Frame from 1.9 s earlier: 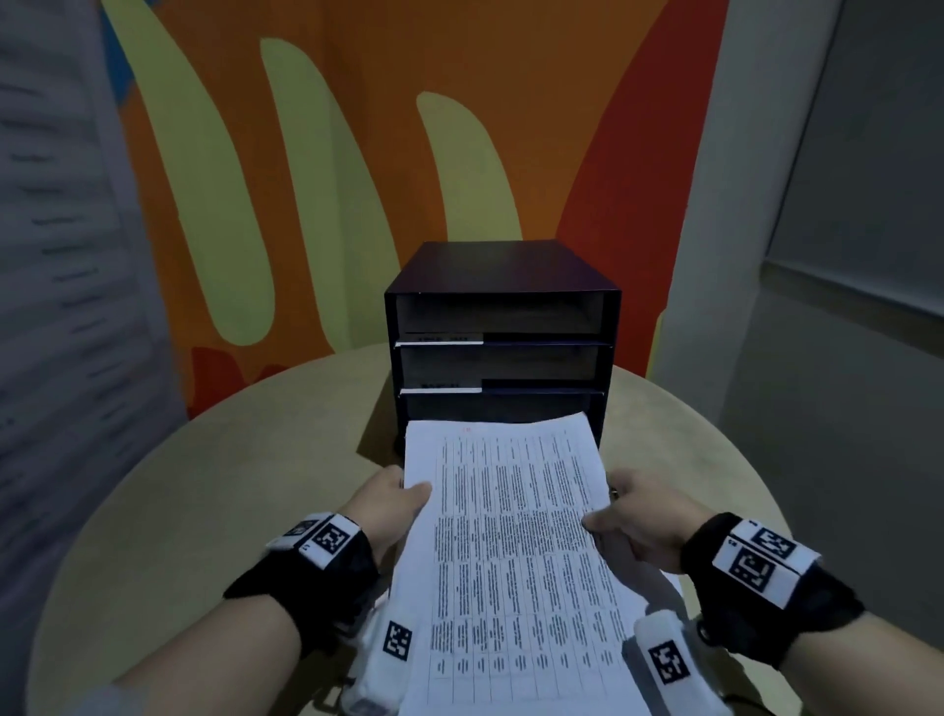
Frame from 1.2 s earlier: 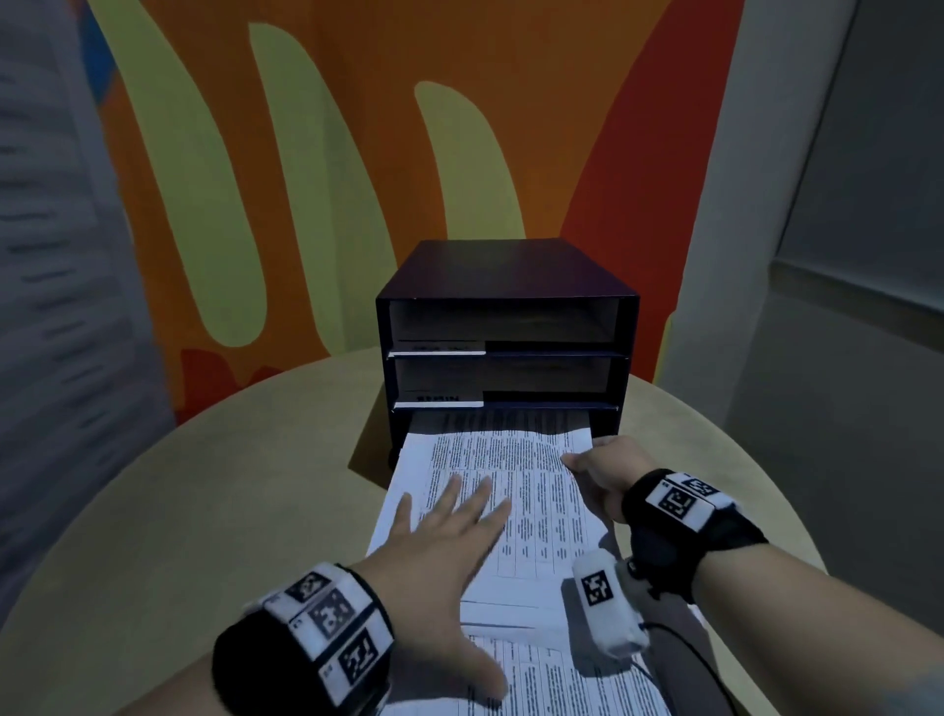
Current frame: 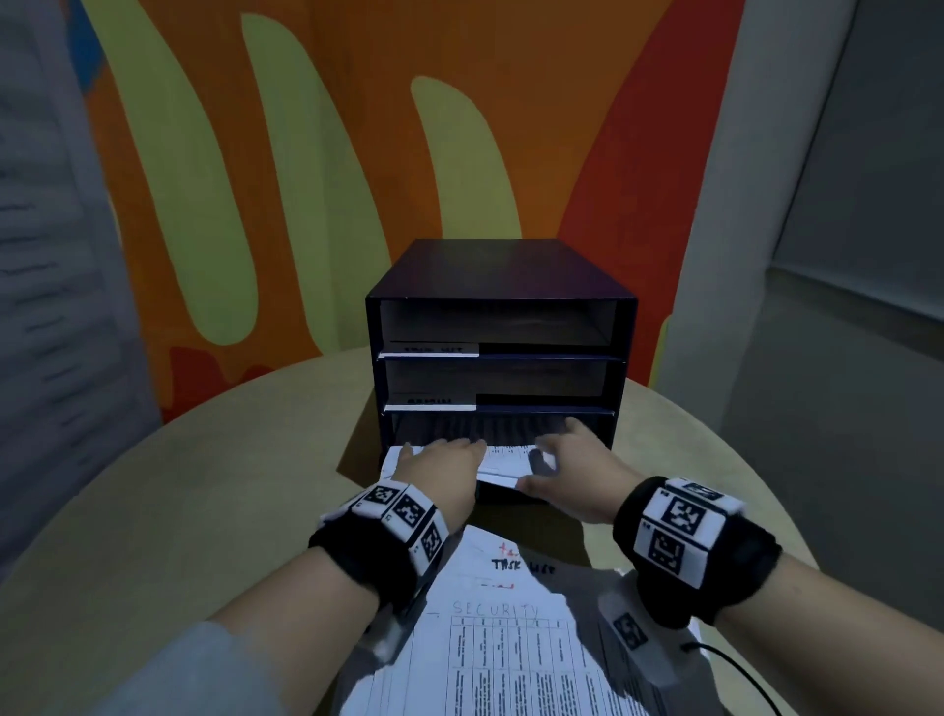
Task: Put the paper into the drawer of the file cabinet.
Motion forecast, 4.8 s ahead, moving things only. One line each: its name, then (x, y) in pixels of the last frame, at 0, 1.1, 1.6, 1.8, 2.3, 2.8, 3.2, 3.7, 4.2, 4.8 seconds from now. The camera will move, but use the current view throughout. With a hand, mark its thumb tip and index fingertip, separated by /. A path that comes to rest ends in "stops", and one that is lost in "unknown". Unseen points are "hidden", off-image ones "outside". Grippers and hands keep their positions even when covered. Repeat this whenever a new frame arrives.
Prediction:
printed paper with pencilled Security heading: (509, 683) (509, 683) (509, 683) (509, 683) (509, 683) (509, 683) (520, 690) (511, 639) (520, 629) (523, 664)
left hand: (449, 485)/(481, 434) (492, 458)/(471, 457) unknown
right hand: (518, 479)/(536, 454) (510, 447)/(513, 453) (504, 439)/(513, 446) (511, 445)/(518, 445) (553, 469)/(550, 473) (574, 706)/(567, 612) (575, 612)/(584, 585) (606, 534)/(623, 531) (608, 582)/(618, 547) (609, 608)/(606, 584)

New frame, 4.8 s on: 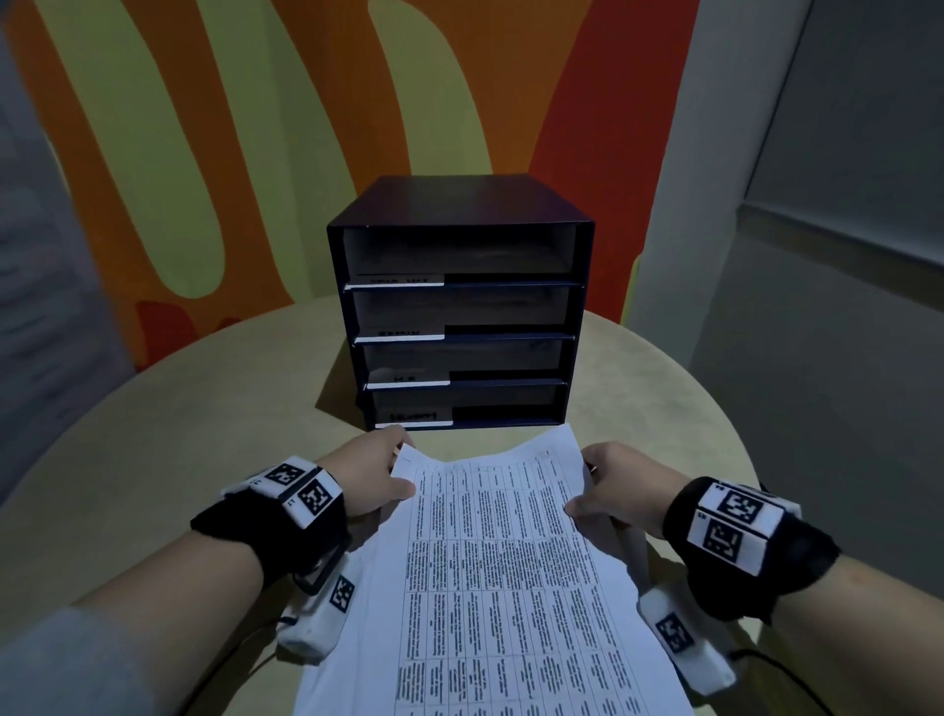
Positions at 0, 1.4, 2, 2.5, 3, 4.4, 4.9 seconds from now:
printed paper with pencilled Security heading: (499, 570) (470, 502) (474, 479) (481, 477) (470, 452) (478, 420) hidden
left hand: (415, 482)/(413, 460) (348, 530)/(428, 456) (373, 458)/(392, 436) (382, 452)/(389, 427) (407, 449)/(405, 423) (431, 411)/(447, 413) (456, 421)/(437, 425)
right hand: (566, 505)/(564, 486) (530, 421)/(551, 431) (554, 429)/(557, 421) (572, 437)/(562, 418) (554, 448)/(539, 433) (508, 425)/(518, 436) (476, 432)/(500, 428)

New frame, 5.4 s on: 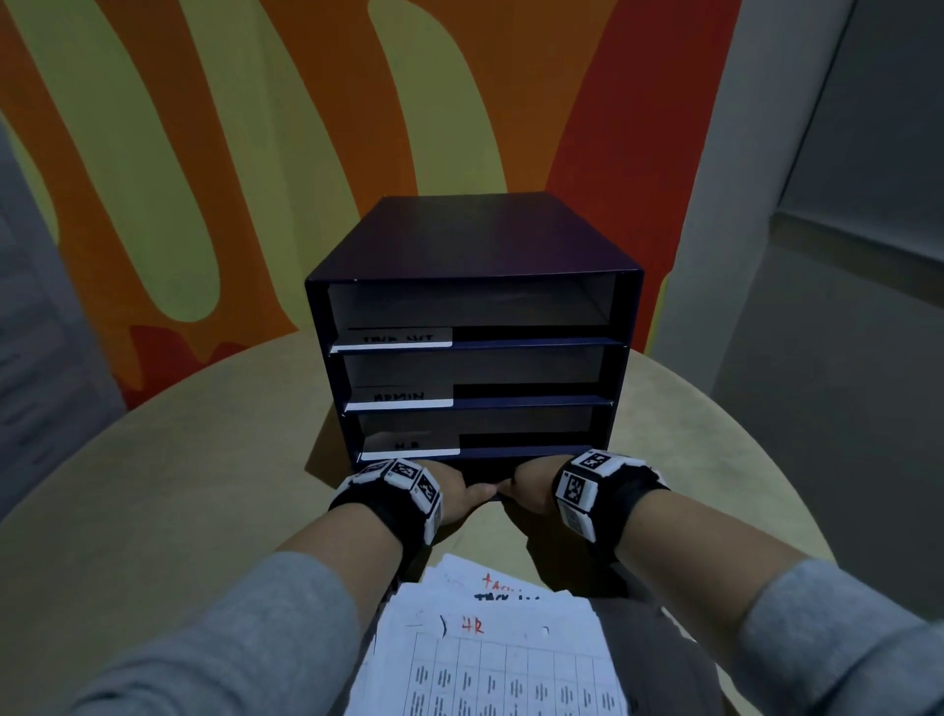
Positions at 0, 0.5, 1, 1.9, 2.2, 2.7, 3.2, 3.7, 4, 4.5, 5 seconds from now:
printed paper marked HR: (504, 683) (504, 683) (504, 683) (504, 683) (512, 714) (507, 712) (481, 646) (485, 564) (484, 545) (494, 508) (494, 473)
left hand: (494, 483)/(450, 498) (493, 484)/(446, 497) (440, 466)/(408, 497) outside/(442, 606) (441, 688)/(422, 628) (418, 628)/(397, 635) (371, 518)/(370, 547) (355, 540)/(377, 505) (360, 500)/(376, 467) (388, 553)/(406, 473) (495, 651)/(478, 472)
right hand: (514, 488)/(514, 486) (506, 482)/(528, 488) (541, 485)/(564, 493) outside/(622, 619) outside/(630, 617) (606, 621)/(631, 623) (606, 607)/(640, 607) (591, 515)/(610, 517) (577, 545)/(577, 528) (592, 528)/(593, 518) (603, 492)/(600, 487)

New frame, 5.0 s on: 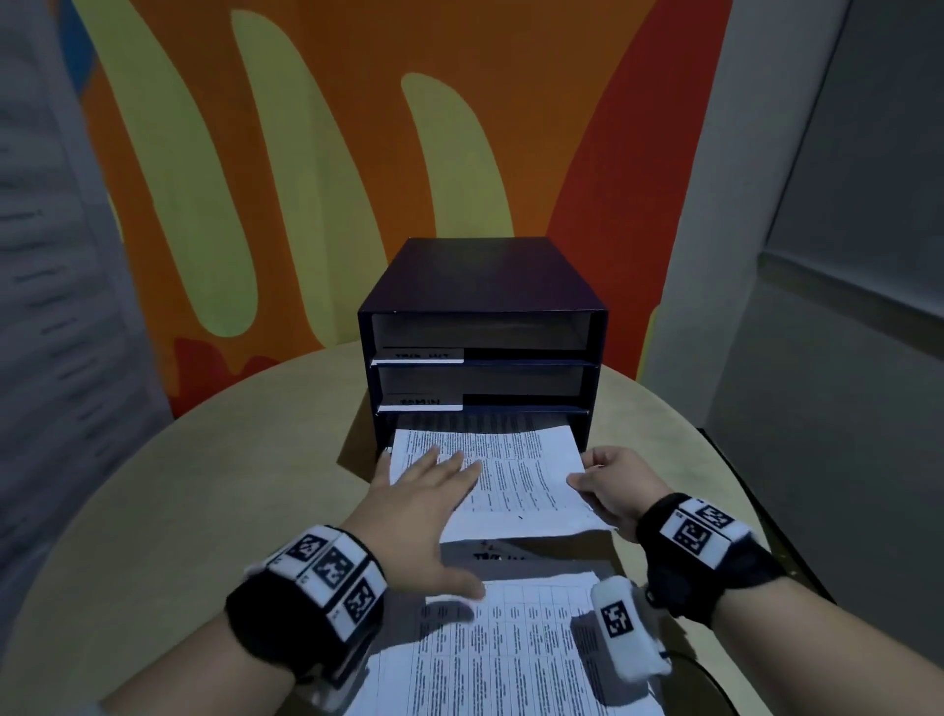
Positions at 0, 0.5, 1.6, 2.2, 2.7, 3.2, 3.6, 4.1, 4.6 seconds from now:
printed paper marked HR: (494, 475) (489, 453) hidden hidden hidden hidden hidden hidden hidden
left hand: (487, 584)/(480, 459) (437, 491)/(465, 432) (469, 433)/(455, 454) (470, 434)/(443, 458) (470, 439)/(441, 464) (467, 428)/(430, 458) (453, 433)/(425, 466) (440, 467)/(435, 449) (433, 705)/(439, 569)
right hand: (578, 481)/(574, 477) (520, 480)/(525, 466) (528, 444)/(531, 448) (530, 462)/(537, 458) (528, 446)/(537, 463) (533, 429)/(539, 450) (541, 446)/(549, 462) (544, 467)/(554, 471) (568, 658)/(563, 593)

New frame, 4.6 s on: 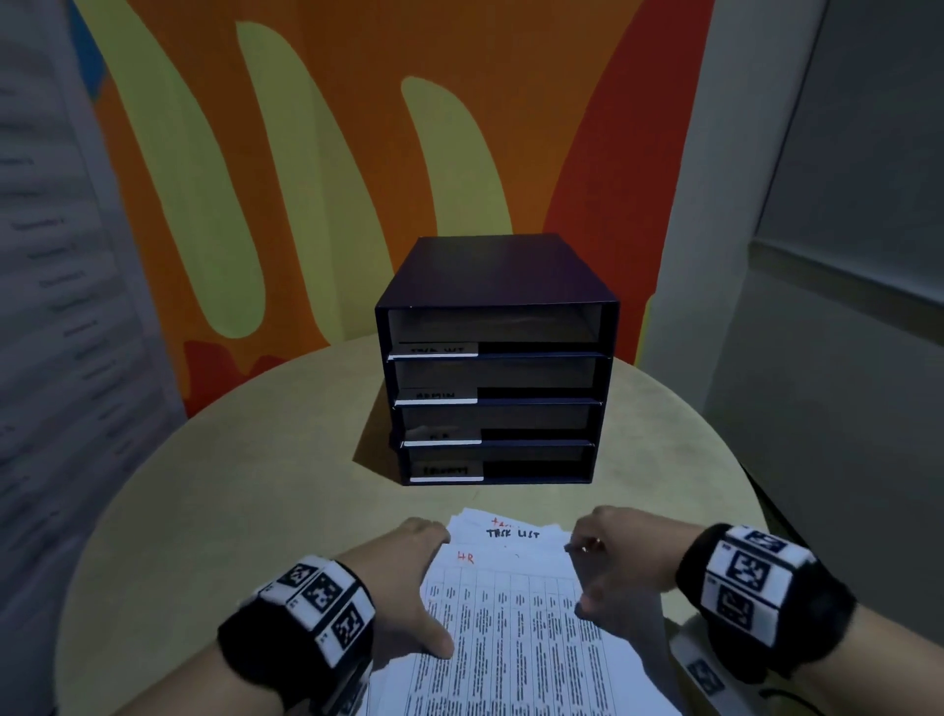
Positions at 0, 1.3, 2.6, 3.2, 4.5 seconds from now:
printed paper marked HR: (513, 650) (498, 572) (511, 511) (509, 499) (513, 511)
left hand: (458, 646)/(457, 534) (420, 455)/(411, 454) (498, 615)/(513, 485) (470, 575)/(521, 465) (431, 596)/(498, 540)
right hand: (578, 605)/(571, 552) (563, 500)/(554, 470) (582, 465)/(590, 462) (574, 464)/(578, 465) (608, 552)/(607, 535)

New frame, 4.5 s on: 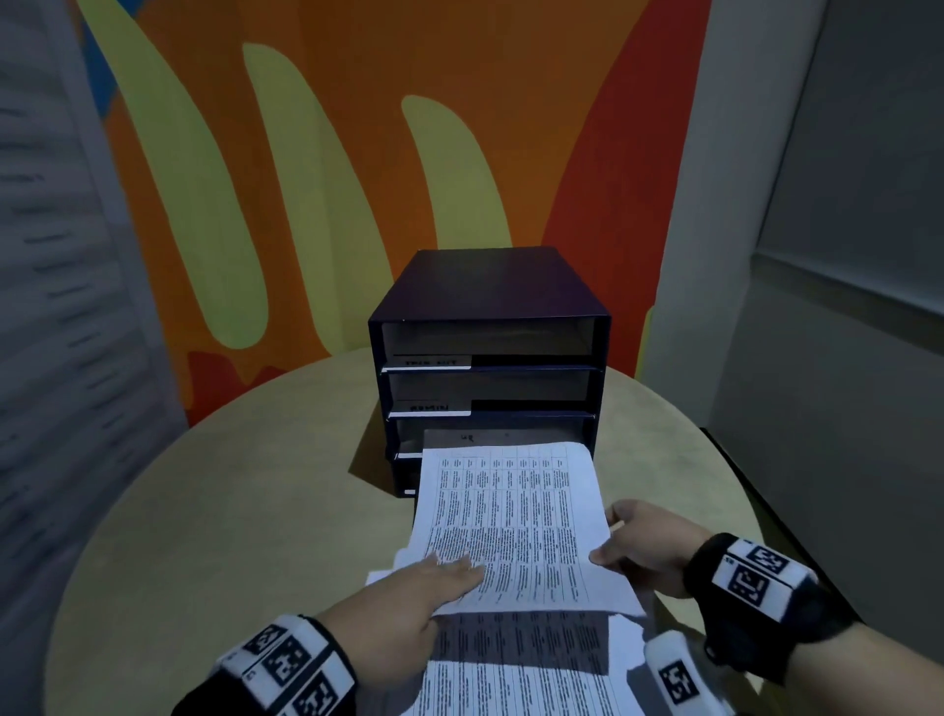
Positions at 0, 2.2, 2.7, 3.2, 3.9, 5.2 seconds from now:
printed paper with red Security heading: (524, 679) (524, 679) (524, 679) (524, 679) (524, 679) (496, 668)
right hand: (601, 566)/(599, 549) (532, 453)/(536, 459) unknown

